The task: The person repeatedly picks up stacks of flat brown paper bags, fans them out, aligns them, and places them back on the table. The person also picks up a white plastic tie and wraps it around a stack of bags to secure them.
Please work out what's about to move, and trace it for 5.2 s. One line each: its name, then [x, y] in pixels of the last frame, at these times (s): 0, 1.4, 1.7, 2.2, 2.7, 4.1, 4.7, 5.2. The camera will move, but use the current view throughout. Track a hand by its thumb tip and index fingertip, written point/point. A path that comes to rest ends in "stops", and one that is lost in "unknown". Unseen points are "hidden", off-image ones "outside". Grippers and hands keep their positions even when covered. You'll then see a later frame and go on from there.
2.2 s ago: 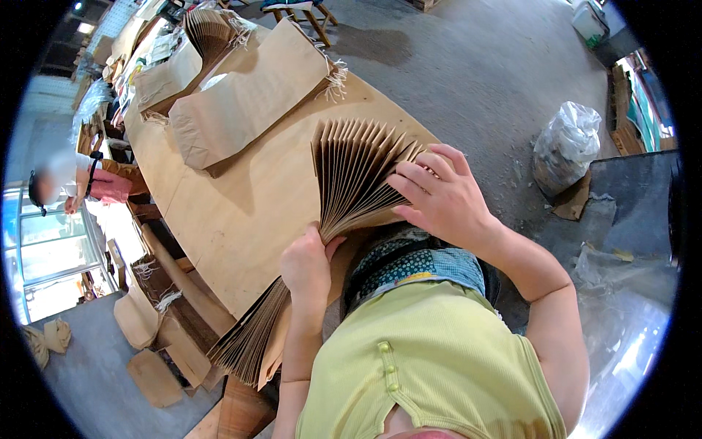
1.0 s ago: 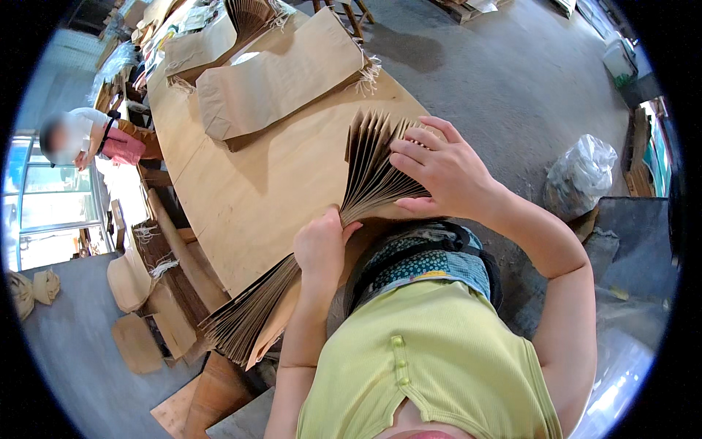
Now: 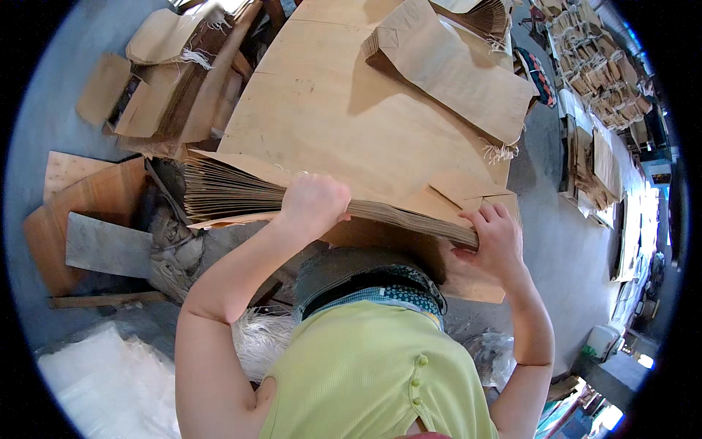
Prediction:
stack of brown paper bags: [356, 214] [364, 208] [369, 218] [455, 259] [551, 275] [449, 91] [444, 79] [441, 80]
left hand: [343, 217]/[335, 198] [416, 265]/[425, 253] [386, 225]/[389, 223] [458, 251]/[460, 252] [555, 188]/[548, 186] [410, 123]/[412, 135] [421, 110]/[420, 120] [423, 121]/[425, 127]
right hand: [459, 247]/[468, 210] [459, 237]/[455, 226] [461, 264]/[461, 255] [500, 318]/[507, 309] [561, 314]/[567, 296] [499, 81]/[498, 89] [485, 66]/[482, 68] [459, 52]/[460, 56]

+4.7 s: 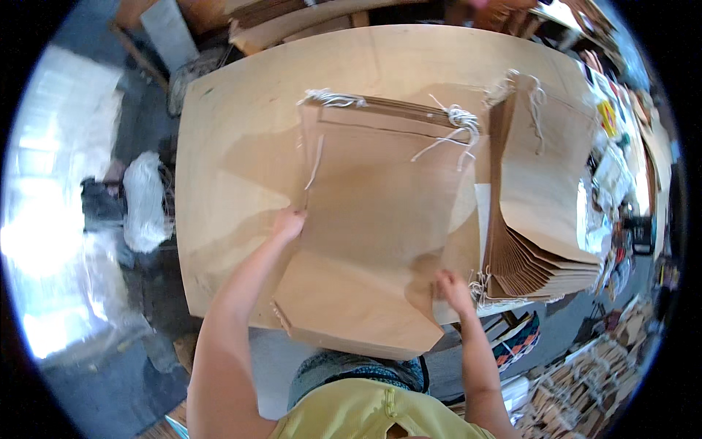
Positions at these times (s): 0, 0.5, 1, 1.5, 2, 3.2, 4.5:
stack of brown paper bags: [375, 225] [356, 224] [329, 240] [351, 246] [365, 231] [325, 241] hidden
left hand: [304, 211]/[301, 215] [308, 220]/[308, 225] [364, 283]/[361, 266] [342, 324]/[346, 295] [326, 290]/[329, 264] [279, 202]/[275, 186] [437, 387]/[434, 383]
right hand: [437, 277]/[443, 273] [442, 233]/[440, 237] [405, 288]/[410, 282] [381, 328]/[392, 308] [406, 317]/[408, 304] [281, 318]/[284, 313] [406, 421]/[404, 417]

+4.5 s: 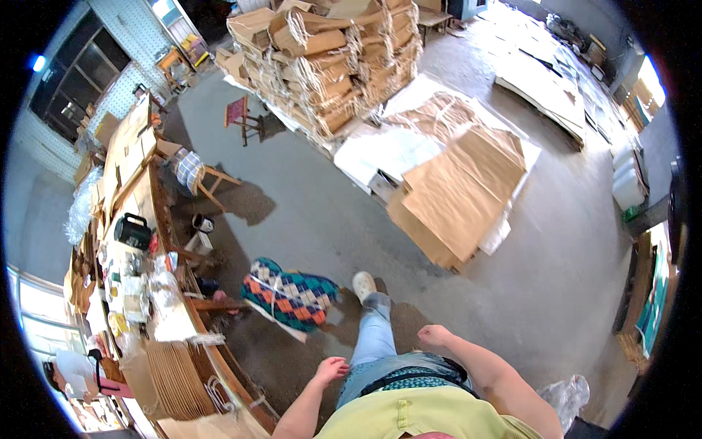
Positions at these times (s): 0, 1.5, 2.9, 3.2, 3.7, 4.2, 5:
white plastic tie: hidden [375, 156] [375, 156] [339, 154] [371, 223] [307, 304] [402, 349]
left hand: [343, 361]/[346, 360] [285, 63]/[284, 66] [283, 67]/[274, 67] [292, 65]/[283, 57] [368, 136]/[383, 141] [392, 203]/[392, 203] [556, 312]/[551, 308]
right hand: [420, 335]/[420, 336] [374, 156]/[375, 160] [349, 132]/[349, 136] [328, 138]/[325, 146] [334, 189]/[322, 189] [209, 391]/[215, 386] [248, 413]/[240, 406]

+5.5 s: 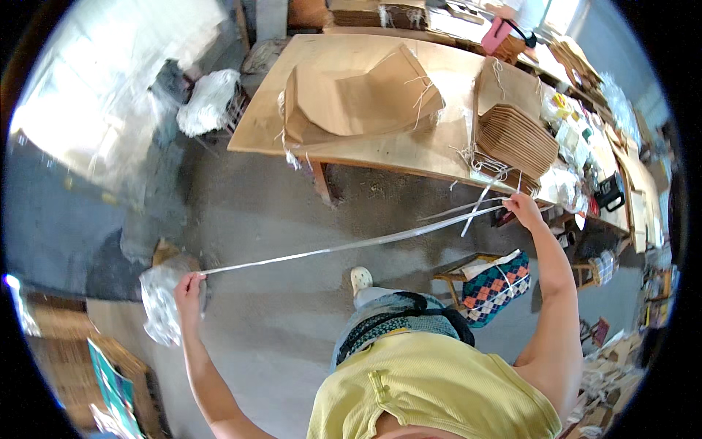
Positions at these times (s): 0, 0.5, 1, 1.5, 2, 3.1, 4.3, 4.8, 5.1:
stack of brown paper bags: [356, 99] [356, 99] [356, 99] [372, 103] [327, 124] [361, 104] [364, 105] stops
stack of brown paper bags: hidden hidden hidden [411, 106] [397, 112] hidden hidden hidden hidden
white plastic tie: [356, 244] [359, 131] [419, 77] [434, 108] [408, 222] [343, 127] [343, 118] [351, 114] [351, 118]
left hand: [197, 273]/[202, 275] [227, 67]/[231, 73] [370, 3]/[371, 8] [386, 75]/[387, 81] [320, 78]/[314, 82] [344, 151]/[366, 151] [361, 144]/[354, 142] stops
right hand: [506, 201]/[515, 205] [501, 187]/[506, 195] [511, 176]/[501, 181] [432, 153]/[422, 159] [387, 183]/[387, 193] [364, 139]/[355, 150] [362, 199]/[368, 206] [390, 153]/[388, 143] [413, 173]/[415, 166]

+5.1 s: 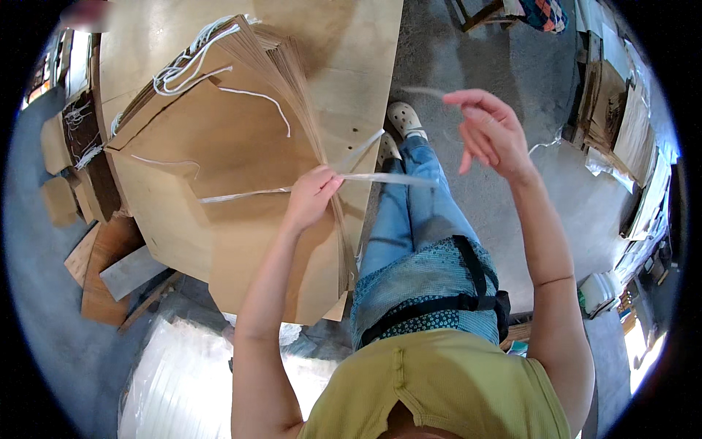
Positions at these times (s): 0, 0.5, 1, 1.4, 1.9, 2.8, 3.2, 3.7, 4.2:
stack of brown paper bags: [263, 181] [263, 184] [260, 178] [257, 182] [257, 182] [245, 173] [263, 175] stops
white plastic tie: [280, 190] [267, 190] [271, 176] [261, 176] [247, 180] [215, 189] [195, 191] [235, 194] [244, 185]
left hand: [341, 180]/[334, 187] [344, 169]/[346, 186] [346, 192]/[340, 182] [348, 207]/[347, 187] [345, 211]/[346, 192] [264, 233]/[272, 253] [305, 214]/[303, 210] [342, 188]/[340, 173] [338, 200]/[338, 196]
right hand: [459, 115]/[436, 104] [369, 193]/[370, 188] [372, 170]/[368, 178] [345, 169]/[340, 176] [357, 177]/[350, 188] [350, 203]/[364, 216] [329, 212]/[324, 214] [343, 164]/[336, 157] [361, 190]/[347, 179]

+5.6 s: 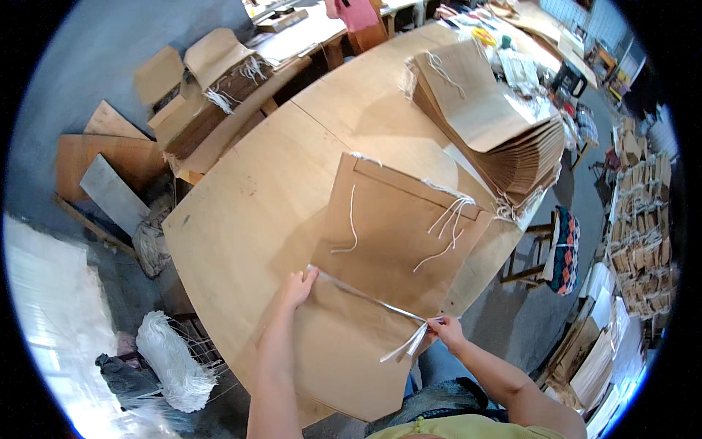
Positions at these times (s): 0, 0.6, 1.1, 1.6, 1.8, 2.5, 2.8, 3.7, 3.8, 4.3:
stack of brown paper bags: [378, 285] [257, 311] stops
thick stack of brown paper bags: [483, 121] [483, 121] [483, 121] [493, 123] [482, 122] [471, 133] [460, 139] [429, 208] [423, 215] [466, 171]
white plastic tie: [378, 303] [285, 317] stops
white plastic tie: hidden [356, 362] [566, 289] [577, 186] [553, 159] [533, 137] [549, 173] [516, 269] [507, 237] hidden
left hand: [313, 270]/[304, 278] [211, 359]/[210, 358] [462, 184]/[457, 185] [515, 116]/[502, 127] [512, 141]/[501, 146] [521, 180]/[508, 162] [459, 162]/[440, 167] [389, 182]/[379, 188] [380, 181]/[372, 184] [446, 145]/[440, 137]
right hand: [426, 322]/[425, 325] [371, 357]/[370, 353] [569, 319]/[567, 323] [569, 139]/[561, 137] [542, 109]/[540, 113] [536, 156]/[528, 143] [529, 147]/[524, 144] [504, 243]/[501, 252] [498, 237]/[493, 248] [533, 186]/[525, 192]

